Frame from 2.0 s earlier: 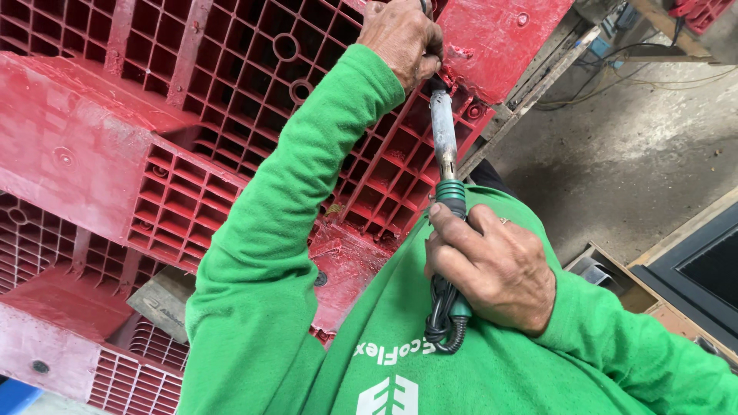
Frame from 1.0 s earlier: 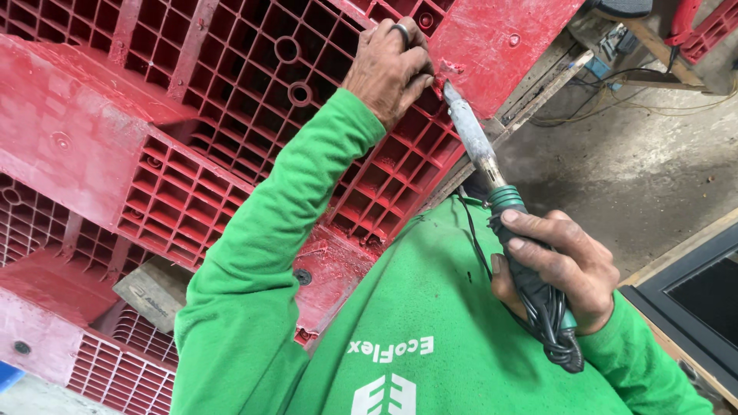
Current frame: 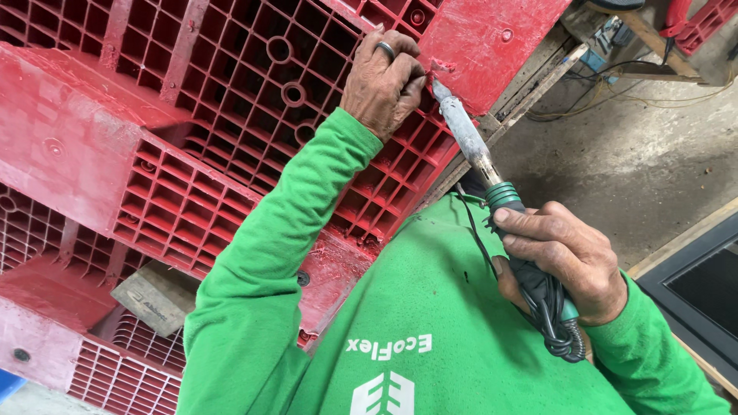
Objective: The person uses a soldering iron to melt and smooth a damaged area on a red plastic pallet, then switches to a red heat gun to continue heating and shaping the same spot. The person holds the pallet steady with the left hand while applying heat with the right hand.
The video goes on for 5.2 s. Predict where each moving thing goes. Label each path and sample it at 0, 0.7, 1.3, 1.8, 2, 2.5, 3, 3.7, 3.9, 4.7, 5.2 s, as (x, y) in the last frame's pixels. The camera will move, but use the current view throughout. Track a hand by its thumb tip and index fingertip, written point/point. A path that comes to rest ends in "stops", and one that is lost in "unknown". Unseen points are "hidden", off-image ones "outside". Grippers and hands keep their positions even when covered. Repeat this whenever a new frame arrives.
green-handled soldering iron: (503, 197) (508, 194) (507, 193) (516, 188) (519, 177) (534, 154) (540, 146) (526, 155) (533, 150) (518, 163) (508, 169)
left hand: (421, 79)/(417, 72) (420, 97)/(418, 76) (428, 92)/(402, 59) (424, 88)/(395, 58) (416, 83)/(399, 49) (408, 89)/(391, 46) (408, 92)/(387, 54) (412, 76)/(409, 72) (415, 80)/(414, 70) (416, 78)/(409, 74) (414, 72)/(410, 61)
right hand: (496, 256)/(513, 242) (509, 256)/(520, 238) (509, 253)/(519, 238) (525, 238)/(534, 228) (531, 229)/(540, 217) (555, 200)/(566, 183) (577, 201)/(572, 181) (544, 213)/(547, 195) (548, 205)/(561, 190) (526, 224)/(540, 205) (510, 231)/(522, 214)

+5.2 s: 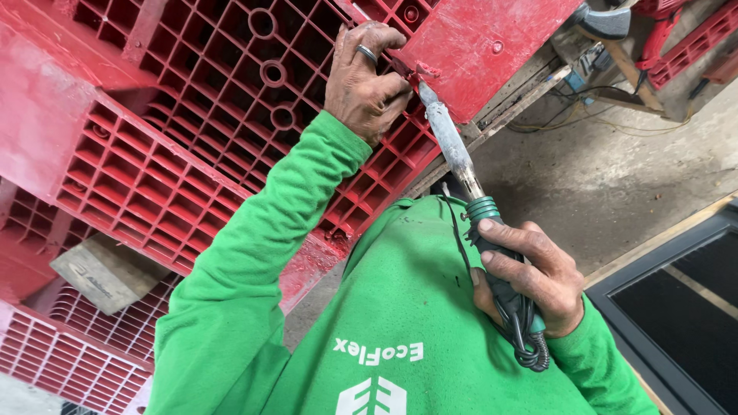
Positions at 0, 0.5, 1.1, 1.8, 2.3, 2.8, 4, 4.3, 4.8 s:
green-handled soldering iron: (482, 210) (476, 212) (470, 215) (471, 214) (471, 213) (470, 213) (487, 201) (490, 177) (496, 165)
right hand: (474, 266)/(488, 256) (468, 269)/(478, 258) (463, 270)/(469, 259) (463, 271)/(470, 260) (462, 270)/(470, 259) (463, 266)/(469, 257) (484, 275)/(491, 252) (498, 246)/(500, 230) (524, 244)/(508, 215)

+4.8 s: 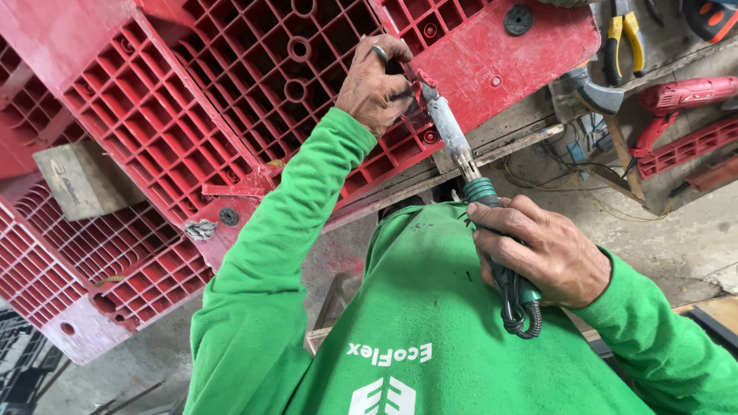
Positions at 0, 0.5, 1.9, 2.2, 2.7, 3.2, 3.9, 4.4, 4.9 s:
green-handled soldering iron: (479, 190) (476, 197) (464, 204) (459, 206) (458, 211) (443, 211) (443, 220) (436, 209) (444, 220)
left hand: (410, 103)/(409, 94) (408, 105)/(411, 98) (411, 102)/(412, 93) (412, 100)/(412, 93) (413, 97)/(409, 89) (414, 96)/(411, 87) (399, 95)/(389, 69) (399, 99)/(398, 78) (356, 76)/(356, 59)
right hand: (486, 269)/(478, 239) (481, 267)/(477, 247) (469, 251)/(473, 244) (459, 255)/(460, 247) (451, 261)/(454, 254) (430, 258)/(433, 253) (434, 269)/(440, 263) (428, 254)/(430, 249) (434, 273)/(443, 263)

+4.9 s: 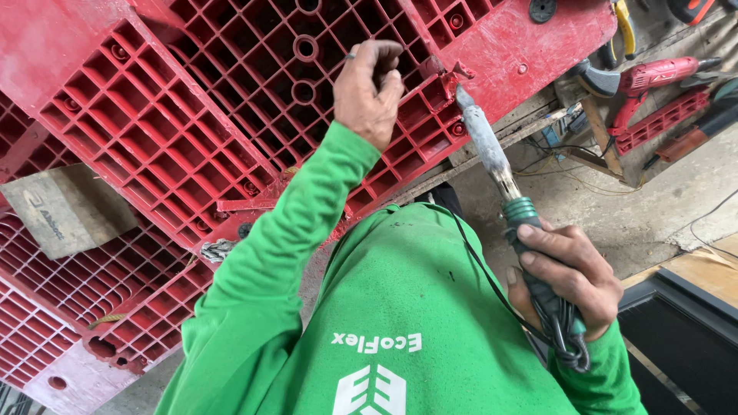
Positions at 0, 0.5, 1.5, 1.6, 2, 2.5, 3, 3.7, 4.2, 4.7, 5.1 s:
green-handled soldering iron: (519, 211) (518, 193) (537, 155) (537, 157) (544, 159) (545, 159) (546, 159) (547, 164) (534, 175) (524, 188) (520, 187)
small red plastic scrap: (459, 71) (459, 71) (444, 71) (442, 71) (437, 71) (438, 71) (438, 72) (437, 74) (446, 71) (461, 67) (469, 61)
left hand: (395, 72)/(395, 54) (433, 78)/(431, 63) (447, 65)/(438, 49) (442, 67)/(437, 51) (435, 74)/(439, 55) (437, 75)/(437, 60) (433, 74)/(440, 61) (437, 79)/(440, 66) (446, 75)/(445, 66) (451, 69)/(455, 57) (458, 62)/(457, 51)
right hand: (510, 267)/(526, 255) (513, 238)/(522, 232) (548, 216)/(554, 193) (549, 220)/(552, 197) (559, 220)/(563, 187) (561, 221)/(570, 197) (560, 222)/(570, 201) (560, 228)/(569, 206) (539, 234)/(555, 214) (516, 239)/(537, 226) (508, 240)/(531, 228)

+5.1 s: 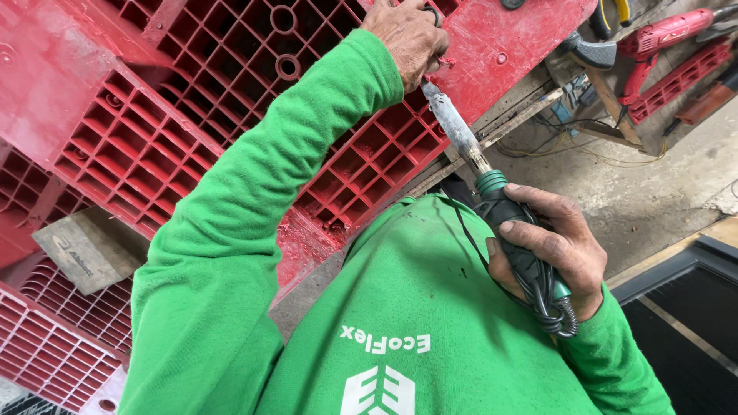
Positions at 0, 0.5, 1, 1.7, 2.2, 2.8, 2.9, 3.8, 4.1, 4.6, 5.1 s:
green-handled soldering iron: (491, 184) (487, 181) (488, 181) (483, 178) (479, 176) (479, 175) (480, 173) (488, 176) (491, 173) (578, 182) outside
small red plastic scrap: (444, 63) (446, 58) (449, 58) (447, 59) (447, 59) (447, 59) (446, 58) (445, 58) (447, 56) (427, 2) outside
left hand: (432, 66)/(430, 56) (439, 66)/(437, 56) (434, 62)/(428, 56) (436, 68)/(424, 61) (431, 64)/(423, 59) (433, 64)/(424, 58) (437, 66)/(423, 58) (431, 58)/(424, 57) (436, 59)/(426, 55) outside (628, 40)/(625, 37)
right hand: (487, 239)/(505, 225) (482, 239)/(502, 226) (483, 239)/(500, 227) (479, 239)/(499, 229) (477, 238)/(496, 226) (479, 241)/(497, 228) (481, 240)/(499, 226) (494, 229)/(521, 216) (508, 224)/(535, 208) (618, 243)/(647, 228) outside

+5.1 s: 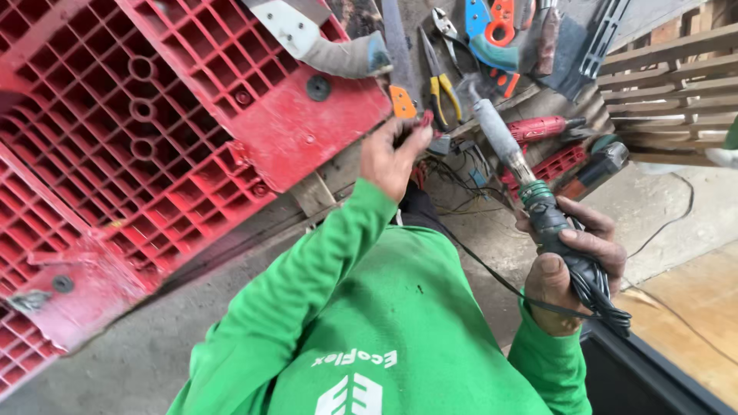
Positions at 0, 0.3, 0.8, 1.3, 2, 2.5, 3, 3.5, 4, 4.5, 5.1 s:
green-handled soldering iron: (536, 196) (653, 142) (699, 54) outside outside outside outside (339, 7) stops
small red plastic scrap: (424, 119) (462, 41) outside stops
small crumpled grey rag: (28, 301) (28, 301) (28, 301) (28, 301) (28, 301) (28, 301) (98, 216) (216, 170) (197, 280) (180, 375) hidden
left hand: (424, 137)/(426, 133) (444, 44)/(450, 59) (463, 40)/(471, 53) (536, 112)/(503, 93) (442, 138)/(435, 121) (399, 150)/(390, 133) (165, 189)/(158, 187) (300, 185)/(277, 162) (216, 282)/(191, 270) (331, 237)/(312, 212) (378, 235)/(364, 215)
right hand: (547, 268)/(566, 239) (644, 224)/(665, 192) (629, 159)/(658, 132) (505, 12)/outside (537, 39)/(510, 14) (426, 139)/(410, 125) (420, 119)/(410, 114) (312, 149)/(301, 144) (231, 265)/(210, 263) (327, 221)/(318, 218) (340, 145)/(345, 110)

